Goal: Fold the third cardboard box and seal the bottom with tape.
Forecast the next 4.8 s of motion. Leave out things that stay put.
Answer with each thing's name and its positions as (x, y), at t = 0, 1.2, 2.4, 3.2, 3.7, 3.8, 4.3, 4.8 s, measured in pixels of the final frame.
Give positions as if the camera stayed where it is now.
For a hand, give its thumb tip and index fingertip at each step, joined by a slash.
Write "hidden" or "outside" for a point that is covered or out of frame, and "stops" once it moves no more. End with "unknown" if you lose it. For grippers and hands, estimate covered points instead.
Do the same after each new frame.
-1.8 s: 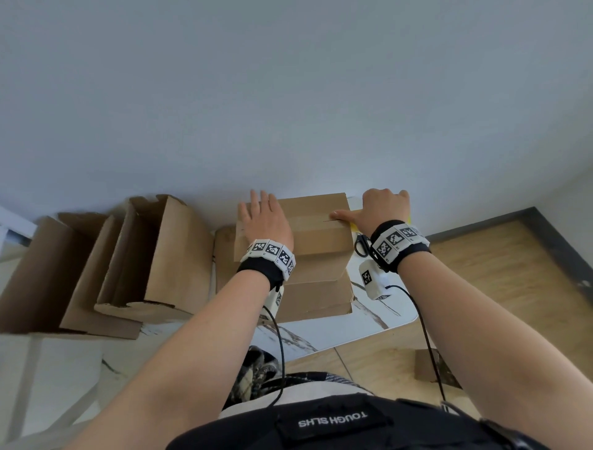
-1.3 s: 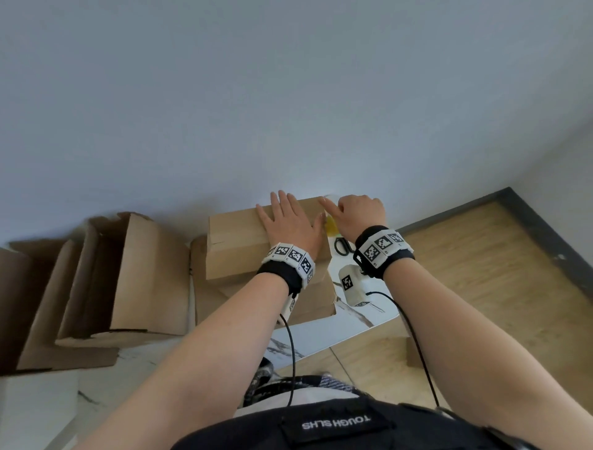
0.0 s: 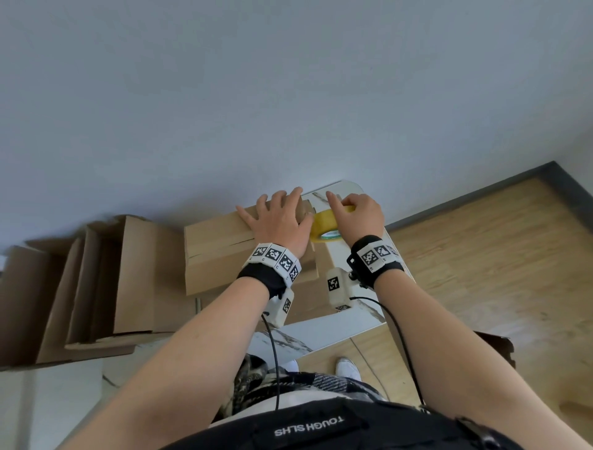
brown cardboard box: (246, 251) (235, 253) (241, 251) (249, 275) (246, 267) (243, 268) (253, 310) (236, 320)
yellow tape roll: (331, 223) (321, 224) (321, 224) (321, 224) (321, 224) (321, 224) (321, 224) (252, 230)
black-handled scissors: hidden (352, 237) (345, 193) (326, 215) (305, 209) (307, 207) (298, 200) (245, 216)
left hand: (310, 210)/(301, 189) (295, 212)/(281, 190) (315, 223)/(315, 209) (298, 246)/(287, 202) (268, 192)/(267, 189) (260, 210)/(245, 195) (259, 273)/(222, 228) (241, 223)/(231, 222)
right hand: (330, 192)/(339, 215) (357, 241)/(364, 230) (354, 217)/(353, 198) (313, 225)/(326, 216) (277, 245)/(313, 210) (282, 245)/(314, 209) (282, 254)/(299, 198) (257, 269)/(246, 213)

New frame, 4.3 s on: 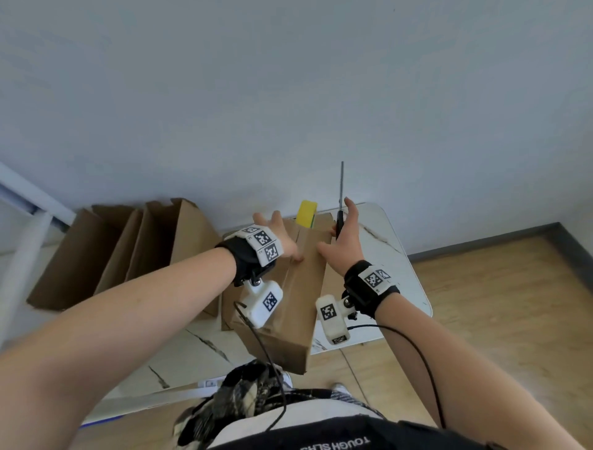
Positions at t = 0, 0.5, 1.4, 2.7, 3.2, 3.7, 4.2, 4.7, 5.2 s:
brown cardboard box: (287, 292) (269, 300) (274, 306) (307, 288) (313, 283) (312, 273) (309, 265) (310, 252) (304, 242)
yellow tape roll: (307, 213) (288, 225) (268, 219) (265, 215) (265, 210) (264, 209) (267, 211) (266, 211) (274, 209)
black-handled scissors: (341, 202) (290, 208) (309, 222) (317, 218) (316, 214) (315, 207) (308, 208) (315, 209) (303, 215)
left hand: (301, 258)/(272, 217) (289, 215)/(277, 215) (275, 221)/(270, 229) (271, 212)/(267, 219) (271, 212)/(268, 214) (268, 212)/(270, 214) (269, 209)/(269, 214) (266, 205)/(272, 212) (274, 206)/(279, 213)
right hand: (322, 245)/(343, 200) (300, 254)/(297, 206) (337, 229)/(320, 227) (315, 227)/(328, 227) (312, 218)/(332, 215) (315, 212)/(333, 211) (314, 214)/(324, 214) (320, 212)/(333, 215) (308, 218)/(316, 223)

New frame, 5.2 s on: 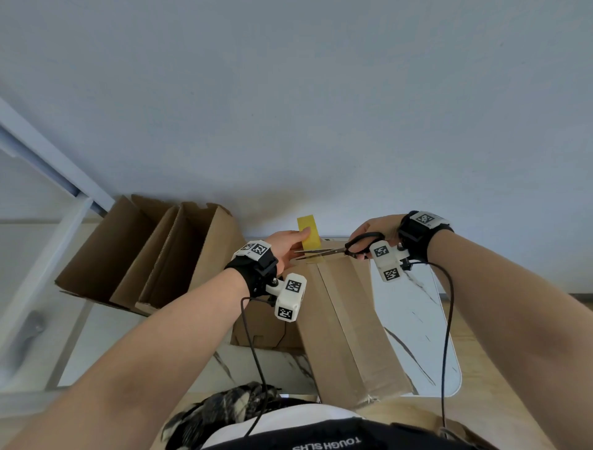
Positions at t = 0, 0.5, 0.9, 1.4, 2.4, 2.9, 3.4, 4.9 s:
brown cardboard box: (347, 329) (325, 315) (325, 315) (325, 315) (332, 370) (333, 371) (327, 363) (345, 267)
yellow tape roll: (309, 236) (292, 242) (277, 238) (272, 259) hidden hidden hidden (302, 281)
black-handled scissors: (340, 250) (350, 248) (349, 242) (357, 259) (382, 293) stops
left hand: (310, 231)/(314, 239) (296, 236)/(293, 243) (288, 237)/(281, 243) (281, 258)/(268, 263) (345, 278)/(350, 260) (344, 282)/(324, 269) (344, 289)/(312, 236) (336, 285)/(310, 213)
right hand: (345, 256)/(352, 258) (357, 260)/(361, 255) (354, 254)/(357, 255) (357, 269)/(361, 262) (355, 246)/(352, 249) (345, 270)/(345, 264) (350, 270)/(367, 258) (364, 251)/(365, 254)

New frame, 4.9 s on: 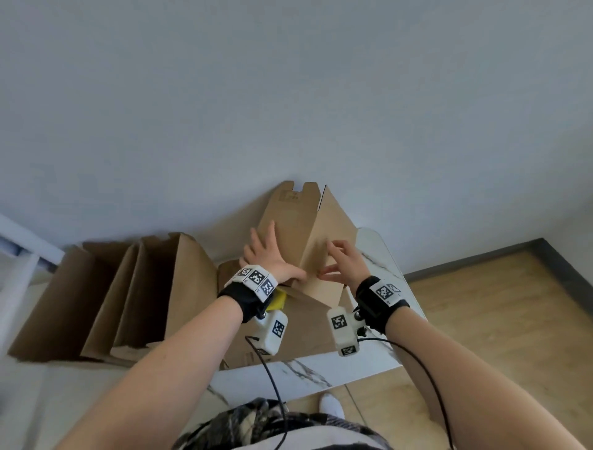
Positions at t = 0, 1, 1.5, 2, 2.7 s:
brown cardboard box: (304, 241) (346, 250) (342, 261) (352, 257) (407, 239)
left hand: (307, 280)/(270, 221) (326, 278)/(302, 243) (298, 231)/(312, 250) (313, 243)/(305, 228) (376, 226)/(362, 222)
right hand: (325, 244)/(327, 247) (402, 226)/(392, 236) (406, 248)/(391, 258) (412, 229)/(394, 242) (451, 259)/(458, 264)

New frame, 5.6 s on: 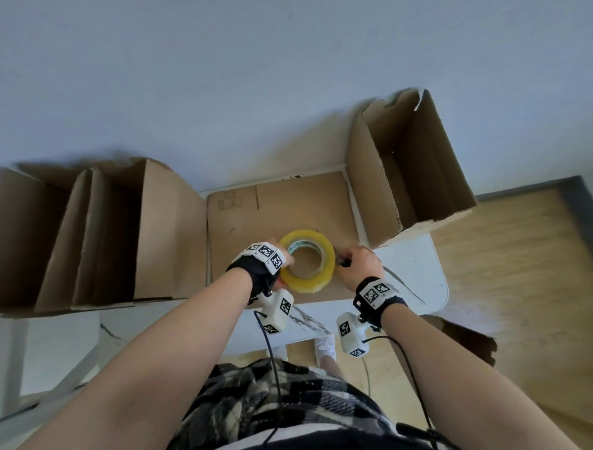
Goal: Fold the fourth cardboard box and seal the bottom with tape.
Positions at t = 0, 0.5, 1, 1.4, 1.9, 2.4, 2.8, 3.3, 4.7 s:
brown cardboard box: (281, 232) (281, 232) (281, 232) (281, 232) (281, 232) (277, 239) (267, 241) (262, 237) (262, 204)
yellow tape roll: (307, 261) (371, 270) (436, 279) (433, 288) (390, 302) stops
black-handled scissors: (341, 257) (431, 286) (426, 275) (430, 289) stops
right hand: (340, 265)/(343, 265) (430, 300)/(430, 295) (443, 294)/(435, 271) (385, 277)/(381, 273) (333, 269)/(358, 248) (332, 258)/(352, 254) (349, 247)/(361, 249) (339, 246)/(345, 251) (337, 168)/(331, 173)

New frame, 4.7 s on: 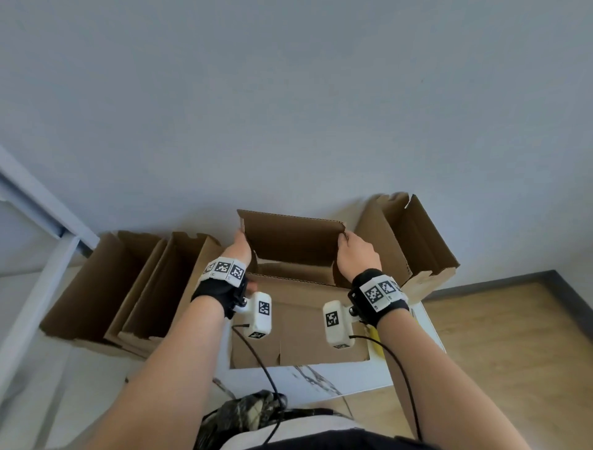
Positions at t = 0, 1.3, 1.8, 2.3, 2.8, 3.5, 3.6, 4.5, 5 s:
yellow tape roll: (375, 339) (375, 339) (375, 339) (375, 339) (375, 339) (375, 339) (375, 339) (375, 339) (388, 328)
left hand: (236, 228)/(234, 257) (251, 239)/(256, 236) (262, 249)/(257, 246) (261, 261)/(227, 233) (266, 255)/(235, 229) (291, 255)/(272, 234) (296, 252)/(274, 231) (306, 257)/(296, 232) (310, 254)/(298, 231)
right hand: (344, 234)/(340, 240) (316, 256)/(318, 252) (315, 244)/(330, 247) (310, 244)/(322, 197) (315, 255)/(317, 239) (312, 265)/(314, 247) (313, 263)/(313, 246) (313, 266)/(311, 251) (385, 314)/(385, 318)

